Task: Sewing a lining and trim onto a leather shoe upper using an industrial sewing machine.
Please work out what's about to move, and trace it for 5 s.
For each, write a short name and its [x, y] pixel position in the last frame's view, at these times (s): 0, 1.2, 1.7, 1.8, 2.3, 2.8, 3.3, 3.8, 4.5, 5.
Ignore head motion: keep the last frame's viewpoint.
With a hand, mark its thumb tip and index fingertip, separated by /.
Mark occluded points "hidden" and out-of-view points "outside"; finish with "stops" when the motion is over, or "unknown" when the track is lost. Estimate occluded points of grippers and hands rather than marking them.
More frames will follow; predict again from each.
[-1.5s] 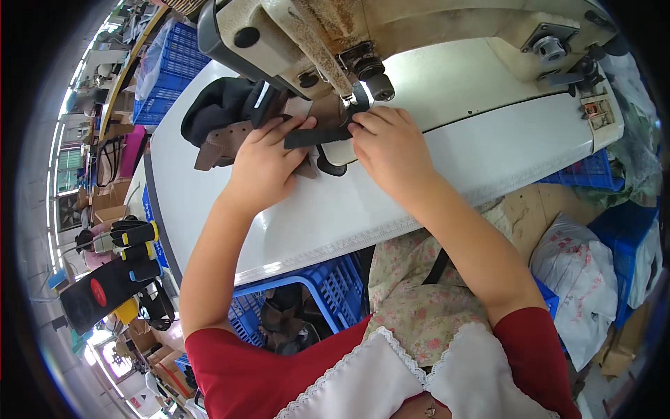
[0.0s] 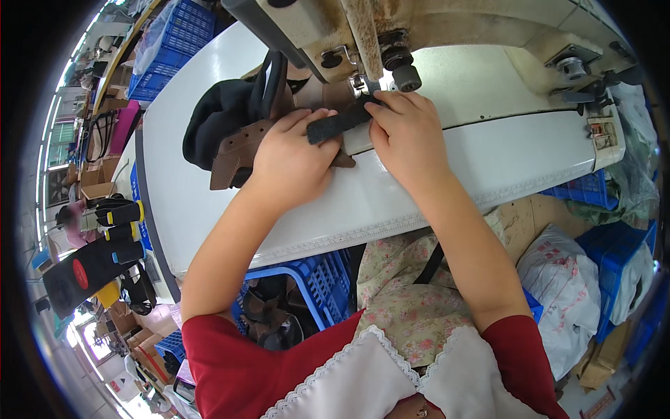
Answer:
brown leather shoe upper with black lining and trim: [260, 126] [255, 118] [263, 120] [265, 123] [272, 133] [279, 145] [286, 145] [283, 152] [294, 156] [311, 159]
left hand: [318, 159]/[334, 138] [293, 153]/[304, 127] [304, 165]/[313, 137] [308, 167]/[316, 139] [324, 165]/[326, 141] [346, 164]/[342, 142] [362, 220]/[366, 202] [321, 71]/[326, 45] [347, 111]/[339, 100] [355, 100]/[345, 84]
right hand: [375, 122]/[372, 108] [368, 126]/[363, 110] [372, 134]/[368, 116] [373, 132]/[368, 114] [372, 137]/[365, 120] [384, 125]/[372, 108] [383, 129]/[370, 112] [381, 134]/[370, 117] [380, 137]/[368, 122] [387, 126]/[372, 115]

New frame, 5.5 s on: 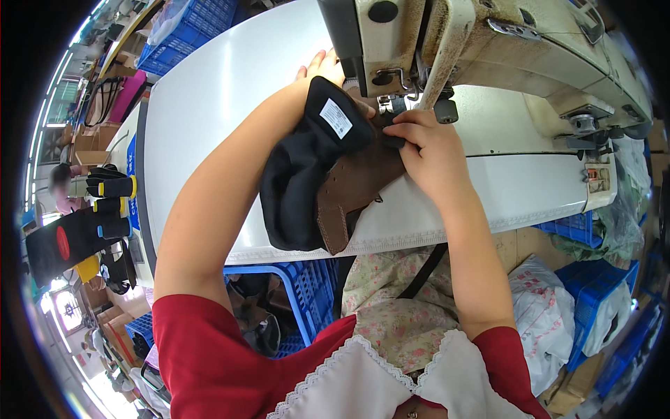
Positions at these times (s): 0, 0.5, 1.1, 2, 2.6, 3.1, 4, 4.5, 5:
brown leather shoe upper with black lining and trim: [329, 166] [343, 165] [334, 158] [332, 156] [334, 157] [302, 126] [309, 138] stops
left hand: [371, 118]/[358, 67] [349, 101]/[341, 72] [275, 112]/[282, 95] [356, 145]/[359, 119] [363, 160]/[375, 138] [358, 152]/[360, 126] [369, 169]/[367, 140] [362, 174]/[371, 146] [364, 172]/[375, 146]
right hand: [406, 142]/[392, 134] [412, 135]/[396, 125] [408, 129]/[394, 118] [405, 138]/[412, 106] [400, 143]/[397, 139] [405, 155]/[404, 133] [398, 141]/[392, 128] stops

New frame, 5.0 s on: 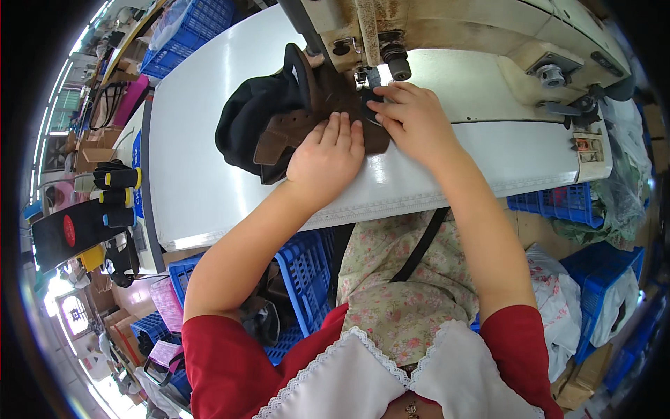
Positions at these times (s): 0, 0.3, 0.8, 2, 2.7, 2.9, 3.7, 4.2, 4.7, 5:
brown leather shoe upper with black lining and trim: [295, 115] [297, 112] [302, 115] [301, 101] [302, 92] [300, 92] [294, 88] [290, 80] [289, 74] [289, 65]
left hand: [346, 147]/[354, 123] [351, 146]/[358, 123] [357, 146]/[362, 122] [359, 137]/[361, 111] [358, 127]/[358, 104] [358, 126]/[357, 102] [353, 122]/[357, 114] [345, 121]/[354, 111] [337, 117]/[349, 107] [333, 113]/[344, 103]
right hand: [381, 117]/[373, 107] [386, 115]/[376, 105] [388, 112]/[379, 104] [391, 96]/[381, 87] [388, 92]/[377, 84] [389, 92]/[377, 85] [392, 97]/[379, 89] [394, 97]/[375, 87] stops

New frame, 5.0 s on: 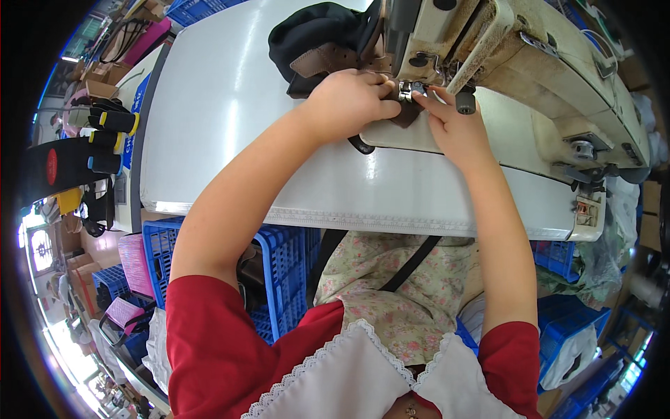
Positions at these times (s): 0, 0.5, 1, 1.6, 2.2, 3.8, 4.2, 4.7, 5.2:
brown leather shoe upper with black lining and trim: [337, 50] [339, 46] [342, 40] [347, 33] [346, 44] [358, 35] stops
left hand: [366, 113]/[382, 106] [367, 107]/[384, 103] [362, 101]/[384, 98] [366, 96]/[384, 92] [397, 118]/[396, 106] [391, 105]/[393, 99] [383, 108]/[391, 99] [382, 112]/[395, 102] [383, 115]/[393, 104]

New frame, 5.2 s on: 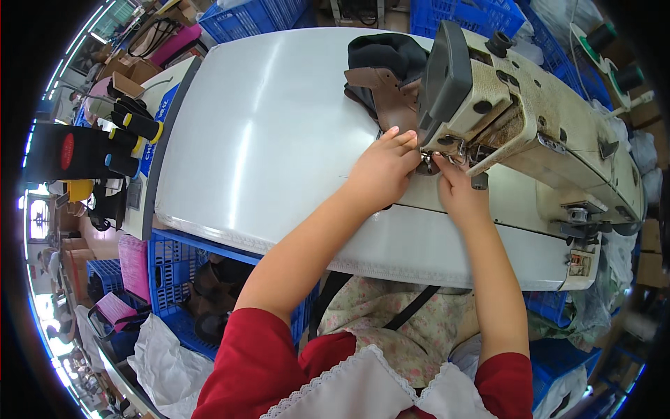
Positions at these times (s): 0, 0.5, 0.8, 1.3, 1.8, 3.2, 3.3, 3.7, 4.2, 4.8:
brown leather shoe upper with black lining and trim: [389, 89] [389, 87] [389, 87] [389, 89] [369, 76] [345, 103] [342, 103] [352, 100] [369, 99] [327, 104]
red-handled thread snips: [577, 262] [577, 262] [577, 262] [577, 262] [577, 262] [572, 265] [577, 267] [463, 221] [432, 155] [449, 191]
left hand: [402, 170]/[413, 160] [401, 170]/[412, 162] [402, 169]/[412, 161] [401, 168]/[413, 158] [378, 147]/[400, 135] [373, 156]/[387, 132] [377, 157]/[395, 133] [392, 159]/[403, 134] [411, 164]/[414, 141] [361, 153]/[360, 138]
right hand: [448, 176]/[436, 156] [448, 174]/[436, 156] [448, 174]/[436, 156] [448, 172]/[436, 154] [517, 246]/[518, 230] [570, 265]/[573, 259] [572, 269]/[574, 264] [463, 236]/[451, 218] [412, 144]/[486, 119] [441, 199]/[448, 174]

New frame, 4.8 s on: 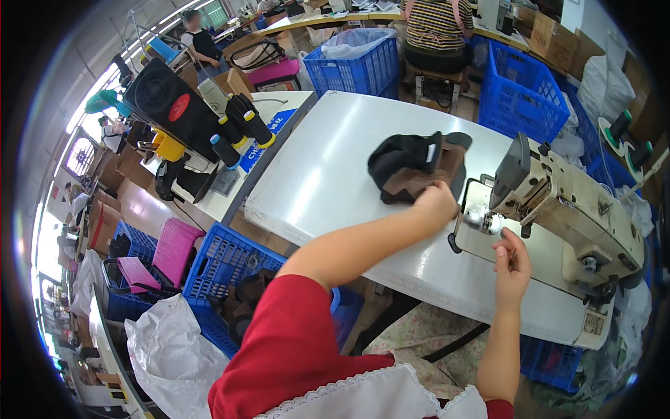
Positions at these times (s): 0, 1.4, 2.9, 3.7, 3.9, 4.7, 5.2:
brown leather shoe upper with black lining and trim: [421, 170] [397, 172] [399, 208] [363, 207] [354, 207] [266, 273] hidden
red-handled thread snips: [502, 243] [458, 228] [485, 254] [500, 318] [499, 320] [594, 325] [592, 339]
left hand: [438, 213]/[439, 202] [404, 216]/[421, 197] [317, 210]/[324, 179] [305, 211]/[323, 187] [290, 215]/[295, 205] [258, 285]/[259, 275] [435, 248]/[456, 239]
right hand: [497, 248]/[503, 231] [461, 242]/[462, 224] [483, 265]/[482, 236] [475, 316]/[500, 293] [476, 315]/[500, 291] [592, 324]/[596, 317] [530, 390]/[542, 393]

